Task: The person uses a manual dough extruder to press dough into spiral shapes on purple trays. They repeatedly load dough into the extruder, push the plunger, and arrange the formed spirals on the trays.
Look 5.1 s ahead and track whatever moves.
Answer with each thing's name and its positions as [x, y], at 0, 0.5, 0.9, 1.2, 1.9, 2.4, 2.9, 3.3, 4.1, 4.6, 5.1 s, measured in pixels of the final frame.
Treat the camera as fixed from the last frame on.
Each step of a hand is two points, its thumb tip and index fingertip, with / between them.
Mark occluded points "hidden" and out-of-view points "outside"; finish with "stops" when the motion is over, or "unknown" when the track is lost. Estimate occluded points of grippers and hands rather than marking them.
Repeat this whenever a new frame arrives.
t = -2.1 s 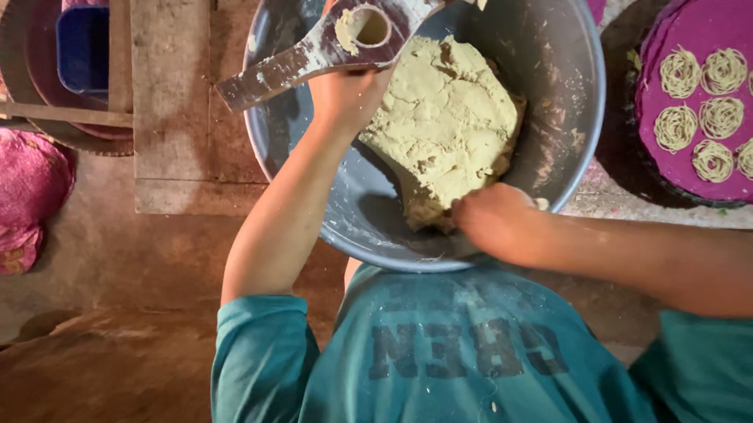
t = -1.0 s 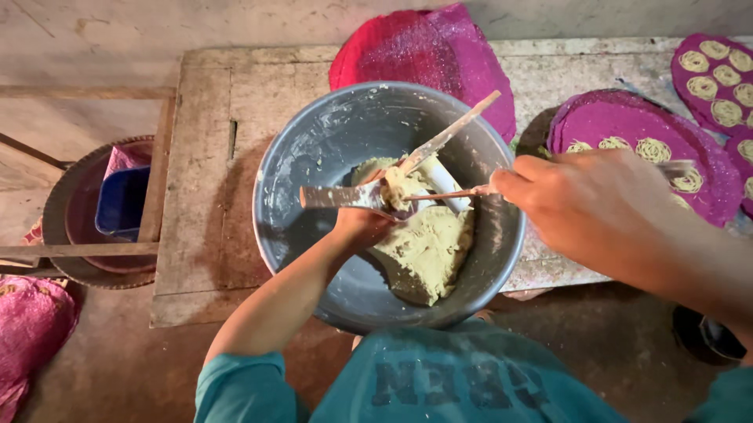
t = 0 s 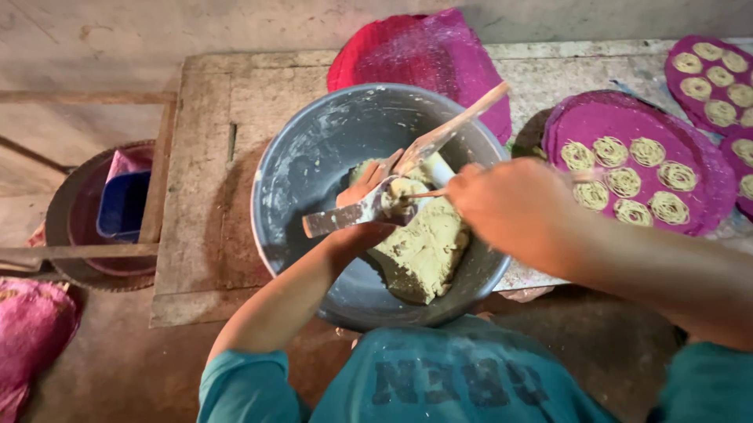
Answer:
wooden hand-lever dough extruder: [394, 197] [389, 193] [380, 191] [358, 172] [351, 160] [365, 157] [646, 185] [705, 208] [717, 176] [653, 190] [651, 183]
wooden-handled knife: [441, 193] [454, 175] [474, 193] [407, 164] [396, 195] [431, 203] [469, 212] stops
purple mesh mat with dough spirals: [635, 174] [635, 174] [635, 174] [635, 174] [635, 174] [635, 174] [635, 174] [635, 174] [583, 199] [643, 178] [643, 178]
round tray stacked with mesh mats: [635, 168] [635, 168] [635, 168] [635, 168] [635, 168] [635, 168] [635, 168] [635, 168] [581, 190] [629, 172] [629, 172]
left hand: [409, 213]/[402, 150] [398, 209]/[385, 145] [403, 207]/[393, 154] [367, 159]/[357, 130] [359, 173]/[352, 145] [372, 193]/[366, 174] [612, 213]/[605, 195] [672, 238]/[669, 218] [526, 159]/[511, 158] [603, 161]/[580, 139] [589, 150]/[589, 136]
right hand: [483, 208]/[477, 198] [507, 192]/[487, 177] [422, 211]/[416, 201] [445, 195]/[428, 167] [407, 215]/[403, 198] [472, 181]/[457, 147] outside outside [745, 230]/[701, 203] [708, 207]/[649, 232] [692, 194]/[666, 230]

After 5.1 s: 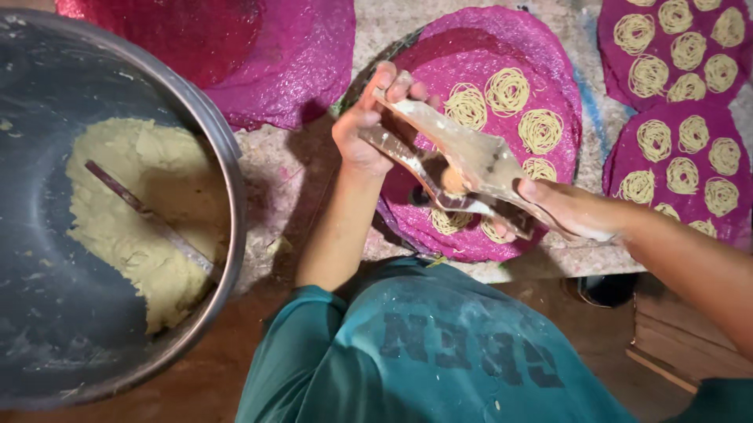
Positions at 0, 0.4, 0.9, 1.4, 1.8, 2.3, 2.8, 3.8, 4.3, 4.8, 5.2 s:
wooden hand-lever dough extruder: [468, 167] [456, 158] [462, 154] [466, 149] [466, 138] [503, 111] [512, 113] [430, 80] [432, 71] [453, 62] [466, 39]
left hand: [369, 114]/[379, 87] [348, 87]/[366, 87] [350, 75]/[371, 80] [357, 69]/[380, 75] [387, 106]/[416, 125] [381, 169]/[388, 131] [401, 144]/[412, 98] outside/[349, 12] outside [344, 7]/[388, 6] [386, 57]/[394, 58]
right hand: [524, 185]/[496, 219] [501, 178]/[493, 214] [509, 171]/[509, 208] [509, 169]/[514, 206] [509, 162]/[501, 186] [544, 152]/[508, 166] [553, 155]/[507, 174] [471, 91]/[474, 131] [475, 84]/[479, 125] [491, 79]/[495, 113] [498, 68]/[495, 97]

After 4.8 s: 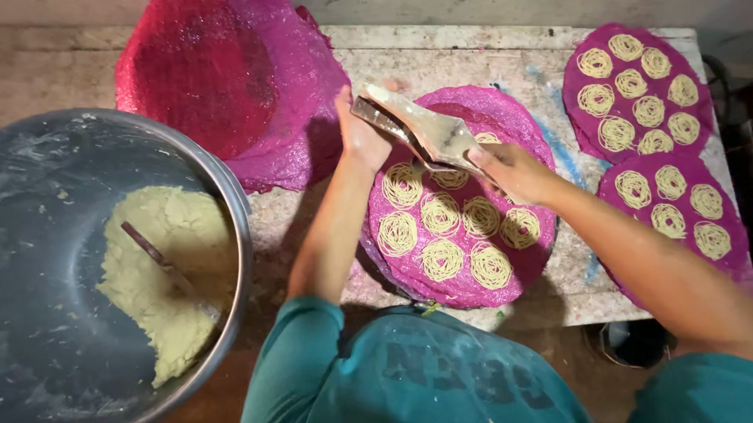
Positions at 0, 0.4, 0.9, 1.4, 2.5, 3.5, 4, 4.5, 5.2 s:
wooden hand-lever dough extruder: [440, 139] [450, 120] [590, 159] [615, 258] [253, 148] stops
purple mesh mat with dough spirals: [459, 211] [459, 211] [459, 211] [459, 211] [459, 211] [466, 210] [540, 185] [624, 111] [583, 104]
left hand: [348, 100]/[384, 98] [385, 135]/[394, 134] [363, 182]/[362, 165] [377, 185]/[370, 184] [346, 276]/[351, 261] [397, 197]/[390, 191] [478, 159]/[471, 158] [559, 84]/[547, 82] [386, 179]/[378, 170]
right hand: [472, 152]/[480, 179] [479, 141]/[481, 164] [599, 192]/[558, 202] [594, 292]/[588, 302] [340, 161]/[340, 145] [556, 194]/[561, 188] [661, 141]/[655, 142] outside [662, 155]/[665, 143]

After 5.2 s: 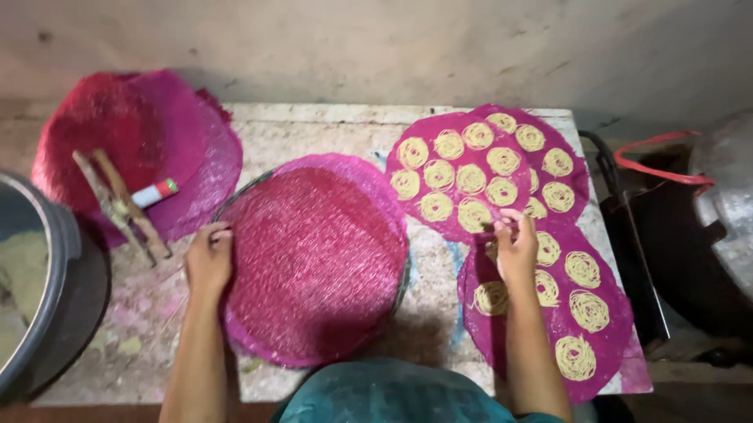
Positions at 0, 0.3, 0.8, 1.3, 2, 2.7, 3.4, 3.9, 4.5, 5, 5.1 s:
wooden hand-lever dough extruder: [125, 207] [125, 207] [125, 207] [149, 164] [239, 251] [244, 255] [262, 246] [271, 253] [318, 244] [334, 281] [313, 290]
left hand: [229, 232]/[226, 224] [171, 280]/[166, 270] [159, 299]/[148, 291] [155, 277]/[154, 262] [202, 192]/[210, 208] [212, 199]/[216, 215] [238, 186]/[241, 200] [269, 248]/[297, 249] [255, 263]/[258, 226] [259, 265]/[278, 259] [248, 249]/[260, 230]
right hand: [499, 224]/[502, 214] [386, 231]/[387, 216] [163, 246]/[175, 199] [168, 195]/[192, 180] [278, 267]/[292, 296] [282, 264]/[304, 295] [291, 256]/[315, 278] [308, 269]/[318, 289] [348, 277]/[336, 292] [350, 331]/[340, 334] [318, 335]/[325, 328]

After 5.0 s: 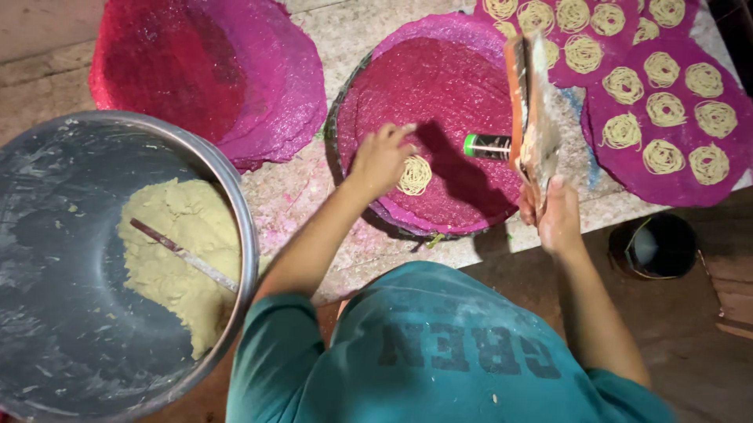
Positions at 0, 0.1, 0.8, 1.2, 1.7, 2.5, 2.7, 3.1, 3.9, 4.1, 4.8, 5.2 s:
wooden hand-lever dough extruder: [532, 135] [525, 146] [362, 335] [286, 234] [245, 237] [131, 276] [60, 326] outside outside outside [37, 213] [94, 192]
large gray basin of dough: [94, 268] [94, 268] [94, 268] [94, 268] [94, 268] [94, 268] [94, 268] [94, 268] [94, 268] [62, 265] [77, 275] outside
single dough spiral: [413, 175] [413, 175] [413, 175] [403, 178] [392, 182] [405, 165] [331, 179] hidden hidden hidden hidden hidden
left hand: [398, 159]/[414, 148] [394, 141]/[402, 117] [346, 292]/[369, 273] [252, 269]/[284, 273] [267, 269]/[275, 253] [179, 292]/[189, 279] [132, 330]/[124, 309] outside outside outside [80, 237]/[69, 220] [117, 208]/[73, 174]
right hand: [561, 179]/[524, 192] [542, 188]/[518, 188] [425, 357]/[428, 317] [448, 177]/[458, 171] [386, 195]/[392, 149] [400, 168]/[398, 161] [340, 170]/[331, 154] [156, 218]/[128, 207] [188, 180]/[183, 142] [143, 125]/[99, 91] [262, 212]/[250, 175] [135, 332]/[111, 300]

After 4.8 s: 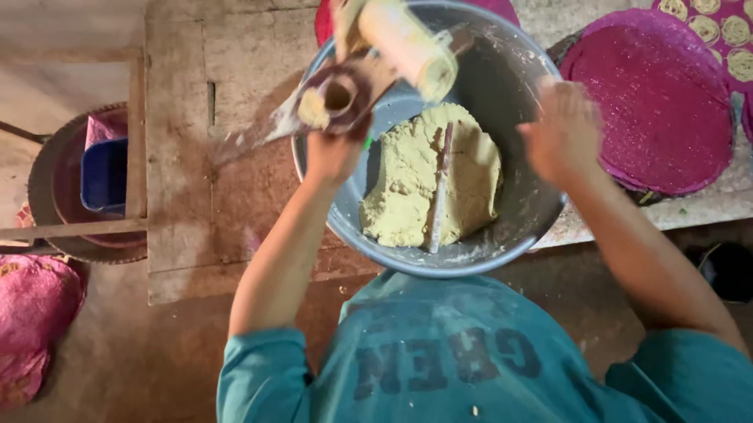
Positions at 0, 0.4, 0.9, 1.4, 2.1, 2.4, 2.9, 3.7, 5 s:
wooden hand-lever dough extruder: [339, 88] [385, 81] [382, 76] [378, 76] [373, 76] [383, 69] [482, 119] [448, 63] [459, 116]
wooden-handled knife: [441, 186] [441, 186] [441, 186] [442, 181] [451, 215] [457, 235] [564, 127] [617, 87] [649, 142]
left hand: [367, 120]/[359, 102] [400, 100]/[372, 60] [398, 94]/[361, 48] [391, 94]/[362, 52] [385, 82]/[377, 54] [391, 81]/[386, 56] [473, 163]/[486, 119] [469, 85]/[467, 35] [446, 120]/[463, 109]
right hand: [526, 129]/[550, 86] [358, 228]/[349, 192] [362, 182]/[360, 142] [446, 223]/[449, 213] [433, 226]/[404, 204] [480, 241]/[462, 233] [574, 153]/[551, 136] [616, 135]/[598, 101] [524, 148]/[510, 131]

